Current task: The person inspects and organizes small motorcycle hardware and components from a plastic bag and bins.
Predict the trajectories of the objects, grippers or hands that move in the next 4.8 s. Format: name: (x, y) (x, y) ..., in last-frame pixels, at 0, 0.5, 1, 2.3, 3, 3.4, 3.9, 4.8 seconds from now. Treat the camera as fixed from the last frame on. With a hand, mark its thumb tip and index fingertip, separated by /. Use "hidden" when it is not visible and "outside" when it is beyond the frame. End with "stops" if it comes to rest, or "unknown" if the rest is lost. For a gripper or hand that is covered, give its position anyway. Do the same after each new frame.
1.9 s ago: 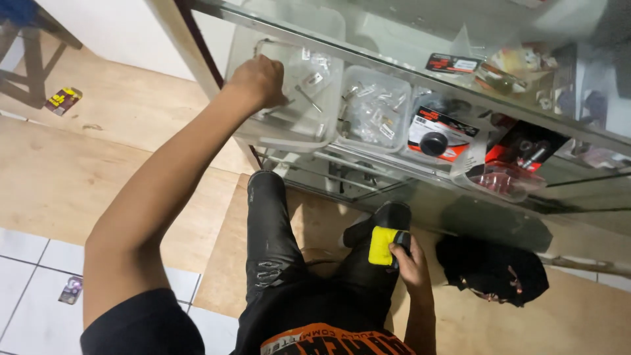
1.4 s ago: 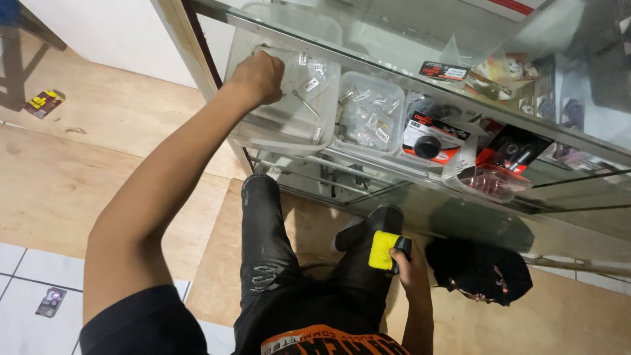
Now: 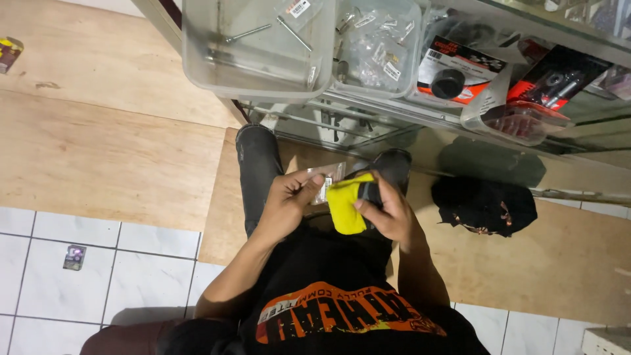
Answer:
yellow and black cleaning cloth: (352, 203) (355, 200) (344, 200) (368, 180) (355, 188) (366, 186) (361, 196) (375, 191)
small clear bag with brass part: (326, 181) (330, 184) (340, 171) (334, 183) (331, 174) (336, 183) (340, 173) (341, 185)
left hand: (322, 181)/(335, 173) (324, 182)/(336, 181) (315, 170)/(335, 181) (332, 180)/(345, 184) (328, 174)/(332, 190) (333, 183)/(345, 173) (334, 182)/(347, 175) (339, 197)/(347, 172)
right hand: (356, 200)/(355, 179) (364, 198)/(365, 176) (352, 197)/(353, 182) (372, 176)/(378, 165) (360, 184)/(365, 169) (371, 181)/(377, 170) (367, 194)/(368, 182) (382, 188)/(384, 175)

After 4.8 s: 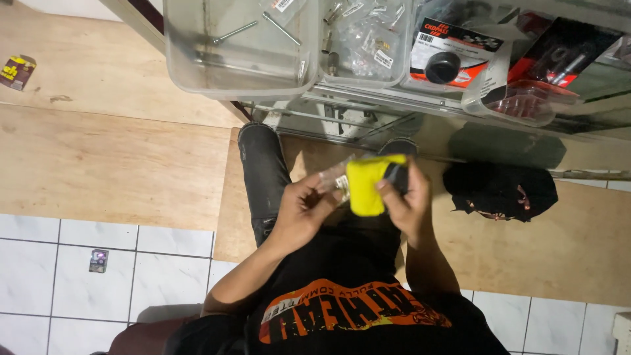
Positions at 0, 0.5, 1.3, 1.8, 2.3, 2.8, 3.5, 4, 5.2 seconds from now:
yellow and black cleaning cloth: (374, 183) (366, 193) (357, 204) (355, 191) (358, 212) (349, 220) (368, 194) (361, 185) (339, 199)
small clear bag with brass part: (335, 179) (334, 194) (333, 175) (344, 167) (325, 183) (331, 196) (318, 174) (326, 180) (336, 163)
left hand: (335, 192)/(342, 166) (335, 203)/(347, 190) (332, 193)/(343, 166) (326, 203)/(348, 168) (324, 177)/(329, 166) (336, 198)/(345, 188) (314, 175)/(317, 158) (323, 182)/(332, 166) (310, 177)/(334, 174)
right hand: (381, 180)/(383, 165) (373, 189)/(374, 175) (363, 203)/(364, 189) (364, 190)/(372, 179) (367, 213)/(362, 163) (360, 224)/(358, 194) (374, 193)/(381, 161) (366, 182)/(374, 158) (342, 197)/(347, 172)

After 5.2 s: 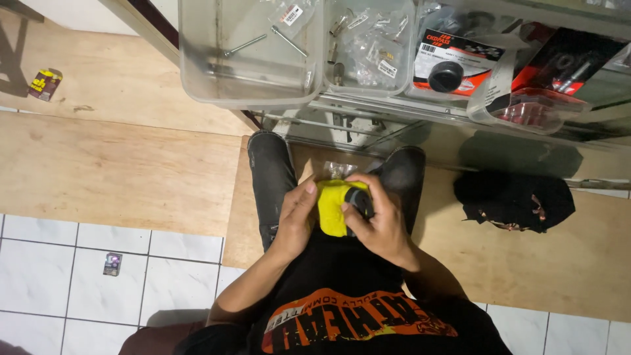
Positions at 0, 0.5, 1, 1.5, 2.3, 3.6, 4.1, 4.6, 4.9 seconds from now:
yellow and black cleaning cloth: (341, 206) (357, 196) (351, 197) (348, 195) (348, 200) (354, 207) (355, 209) (359, 203) (353, 200)
small clear bag with brass part: (338, 172) (329, 179) (333, 168) (334, 167) (336, 171) (337, 177) (328, 183) (324, 189) (325, 175)
left hand: (313, 185)/(337, 182) (313, 187)/(333, 170) (316, 187)/(334, 169) (320, 188)/(335, 169) (323, 191)/(340, 175) (321, 192)/(327, 166) (327, 190)/(331, 176) (331, 195)/(336, 180) (325, 184)/(328, 171)
right hand: (345, 204)/(349, 180) (363, 192)/(370, 168) (358, 193)/(364, 170) (353, 193)/(360, 169) (353, 200)/(359, 176) (360, 207)/(358, 181) (361, 207)/(360, 182) (364, 200)/(366, 175) (359, 198)/(365, 176)

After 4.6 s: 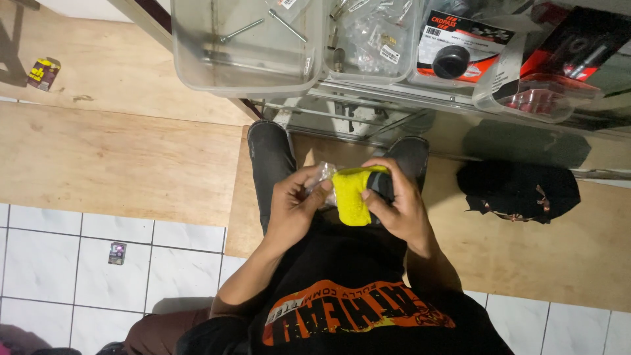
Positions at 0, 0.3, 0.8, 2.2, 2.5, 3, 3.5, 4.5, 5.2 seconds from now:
yellow and black cleaning cloth: (359, 194) (353, 192) (344, 205) (362, 172) (349, 186) (356, 176) (368, 183) (346, 202) (349, 192)
small clear bag with brass part: (323, 180) (325, 166) (324, 167) (327, 172) (327, 164) (328, 181) (323, 172) (335, 161) (332, 169)
left hand: (331, 186)/(335, 171) (324, 175)/(328, 162) (316, 170)/(319, 160) (323, 176)/(333, 155) (322, 174)/(332, 151) (324, 179)/(338, 166) (311, 172)/(326, 157) (308, 168)/(328, 147) (321, 178)/(334, 156)
right hand: (364, 192)/(367, 166) (359, 189)/(365, 167) (347, 203)/(349, 178) (366, 170)/(379, 147) (352, 187)/(361, 162) (362, 178)/(368, 153) (370, 185)/(377, 161) (348, 205)/(347, 177) (351, 201)/(349, 177)

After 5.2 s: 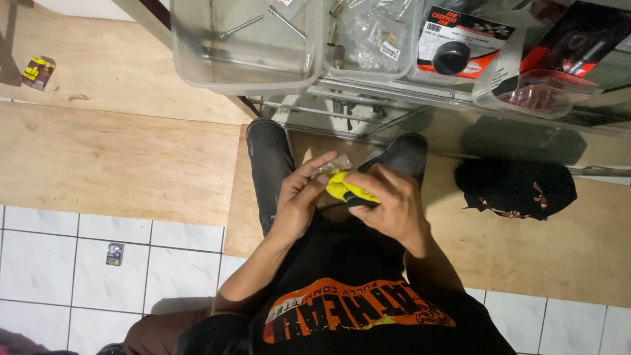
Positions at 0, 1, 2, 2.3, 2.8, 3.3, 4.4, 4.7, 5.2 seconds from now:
yellow and black cleaning cloth: (350, 189) (363, 185) (369, 210) (381, 216) (387, 187) (364, 196) (380, 183) (384, 177) (361, 186)
small clear bag with brass part: (333, 167) (326, 163) (356, 189) (353, 199) (329, 163) (334, 163) (343, 179) (344, 182) (336, 168)
left hand: (323, 176)/(335, 154) (329, 172)/(332, 153) (345, 191)/(345, 150) (333, 192)/(364, 167) (322, 165)/(326, 165) (332, 175)/(340, 160) (339, 186)/(347, 164) (338, 189)/(344, 166) (330, 179)/(347, 162)
right hand: (352, 198)/(350, 174) (365, 190)/(367, 166) (376, 211)/(368, 179) (380, 222)/(378, 196) (390, 190)/(399, 159) (366, 198)/(373, 173) (380, 183)/(390, 163) (385, 173)/(395, 156) (366, 182)/(372, 165)

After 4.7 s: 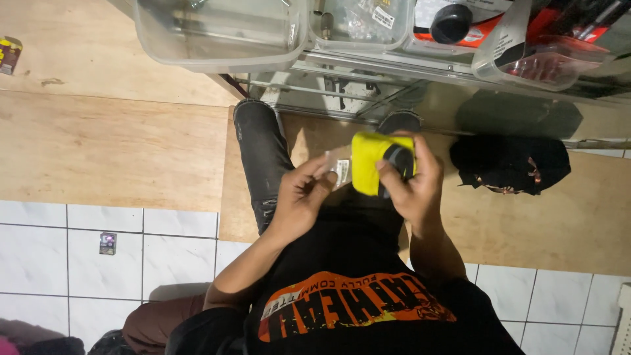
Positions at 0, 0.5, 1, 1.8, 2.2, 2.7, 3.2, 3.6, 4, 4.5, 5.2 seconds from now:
yellow and black cleaning cloth: (380, 164) (355, 175) (352, 185) (369, 174) (369, 173) (362, 171) (371, 168) (372, 167) (364, 170) (352, 155) (355, 165)
small clear bag with brass part: (337, 171) (328, 157) (319, 147) hidden hidden hidden hidden hidden hidden hidden hidden
small clear bag with barcode label: outside outside outside outside outside outside outside (297, 159) (334, 156) (323, 145) (335, 138)
left hand: (330, 178)/(337, 153) (322, 168)/(339, 149) (324, 159)/(327, 136) outside outside outside outside (297, 164)/(294, 152) (329, 158)/(339, 153) (318, 145)/(333, 140) (321, 149)/(337, 149)
right hand: (380, 160)/(391, 141) (360, 170)/(366, 152) (353, 183)/(359, 162) (370, 170)/(375, 160) (370, 169)/(373, 160) (364, 168)/(369, 159) (374, 164)/(374, 155) (375, 162)/(374, 150) (366, 167)/(373, 148) (355, 151)/(362, 131) (361, 163)/(368, 144)

